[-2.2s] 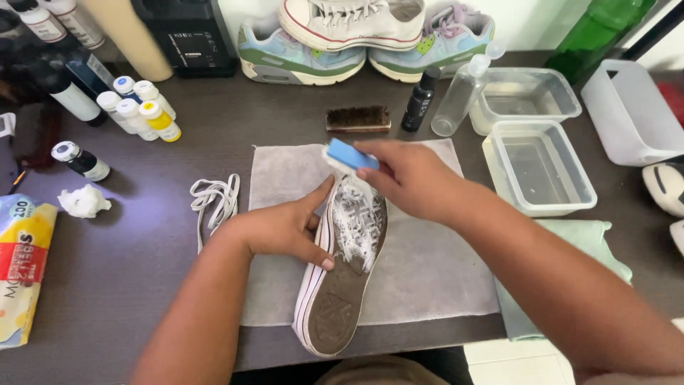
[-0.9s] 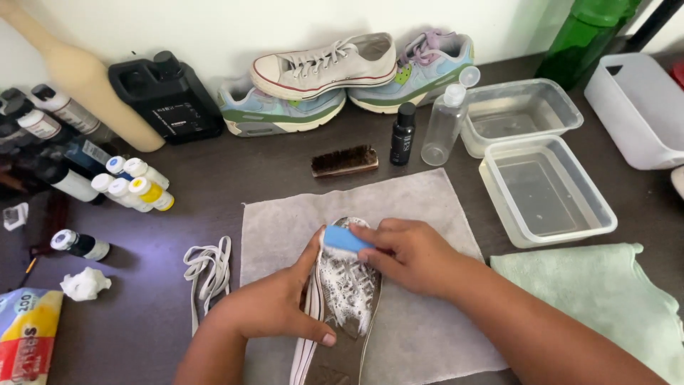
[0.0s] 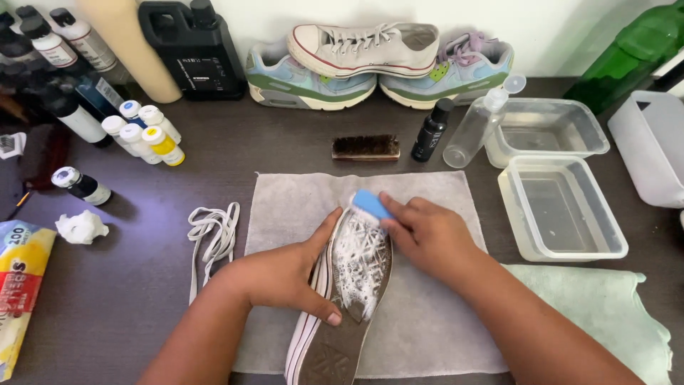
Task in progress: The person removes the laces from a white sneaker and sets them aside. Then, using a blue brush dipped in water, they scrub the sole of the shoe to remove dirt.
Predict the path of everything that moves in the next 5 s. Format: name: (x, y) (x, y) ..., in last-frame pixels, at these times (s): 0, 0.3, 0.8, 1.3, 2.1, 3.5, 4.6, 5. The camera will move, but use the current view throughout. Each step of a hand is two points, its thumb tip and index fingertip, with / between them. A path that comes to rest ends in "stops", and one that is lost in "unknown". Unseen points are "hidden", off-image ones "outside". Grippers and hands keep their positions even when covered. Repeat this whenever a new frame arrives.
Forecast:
blue scrub brush: (373, 207) (363, 235) (374, 212) (355, 255) (362, 270) (367, 271) (377, 219) (367, 223)
right hand: (387, 226)/(383, 194) (379, 254)/(369, 222) (388, 233)/(384, 200) (370, 277)/(359, 240) (377, 291)/(367, 255) (380, 292)/(364, 253) (387, 238)/(384, 203) (378, 243)/(374, 206)

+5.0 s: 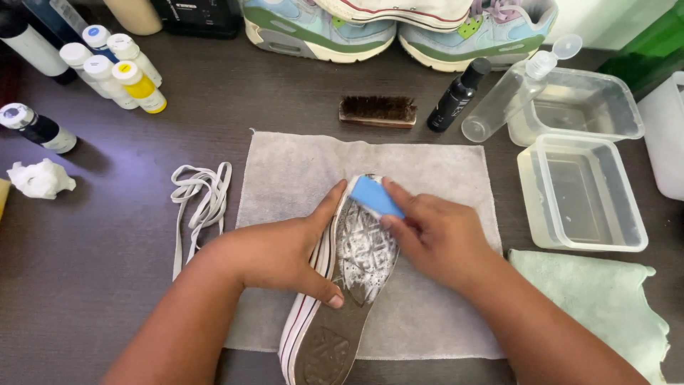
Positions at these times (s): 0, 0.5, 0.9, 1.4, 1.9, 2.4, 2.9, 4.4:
blue scrub brush: (377, 199) (364, 249) (374, 255) (389, 221) (370, 221) (381, 229) (401, 185) (394, 181)
right hand: (388, 222)/(387, 181) (379, 268)/(367, 230) (389, 272)/(374, 237) (401, 242)/(393, 203) (380, 243)/(375, 202) (394, 249)/(381, 210) (410, 202)/(408, 170) (402, 199)/(400, 165)

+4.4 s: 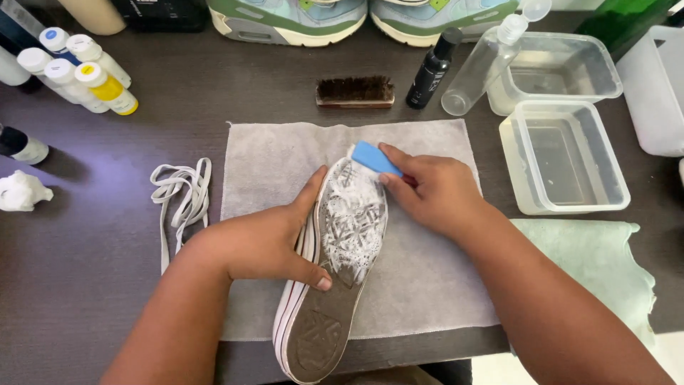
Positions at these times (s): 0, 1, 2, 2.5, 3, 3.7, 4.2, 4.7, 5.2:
blue scrub brush: (377, 161) (382, 195) (375, 234) (369, 212) (352, 233) (342, 211) (371, 233) (369, 175) (358, 192)
right hand: (386, 179)/(383, 145) (395, 214)/(385, 175) (391, 248)/(372, 216) (382, 231)/(370, 194) (368, 250)/(351, 212) (355, 231)/(345, 194) (385, 251)/(370, 215) (379, 193)/(374, 156) (371, 211)/(361, 178)

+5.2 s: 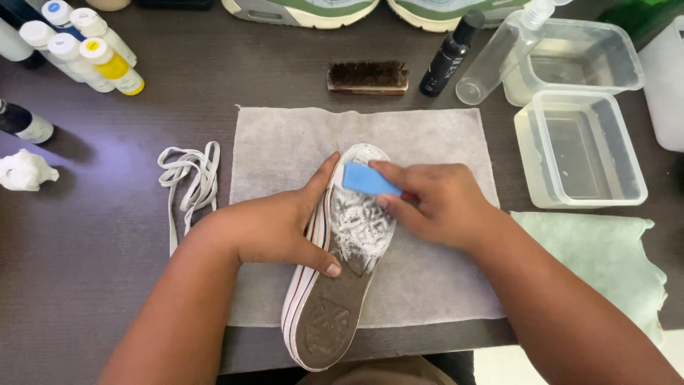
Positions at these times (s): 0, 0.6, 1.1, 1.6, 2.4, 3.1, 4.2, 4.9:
blue scrub brush: (371, 181) (391, 153) (377, 172) (400, 168) (382, 166) (382, 189) (367, 198) (403, 162)
right hand: (383, 201)/(373, 166) (401, 172)/(397, 141) (388, 193)/(381, 157) (411, 187)/(406, 154) (393, 187)/(390, 148) (393, 209)/(387, 173) (378, 218)/(373, 182) (407, 190)/(414, 147)

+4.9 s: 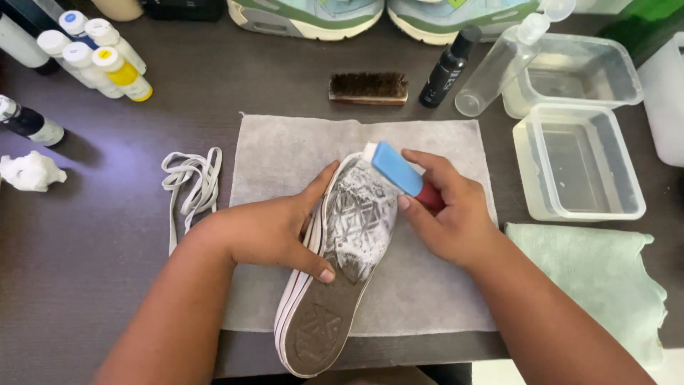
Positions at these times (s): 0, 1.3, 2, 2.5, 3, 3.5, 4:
blue scrub brush: (399, 171) (393, 174) (375, 203) (376, 209) (379, 228) (390, 202) (391, 208)
right hand: (403, 199)/(410, 156) (415, 170)/(411, 181) (378, 172)/(399, 177) (364, 168)/(383, 171) (372, 183)/(383, 184) (386, 162)/(397, 165) (392, 166)/(397, 165)

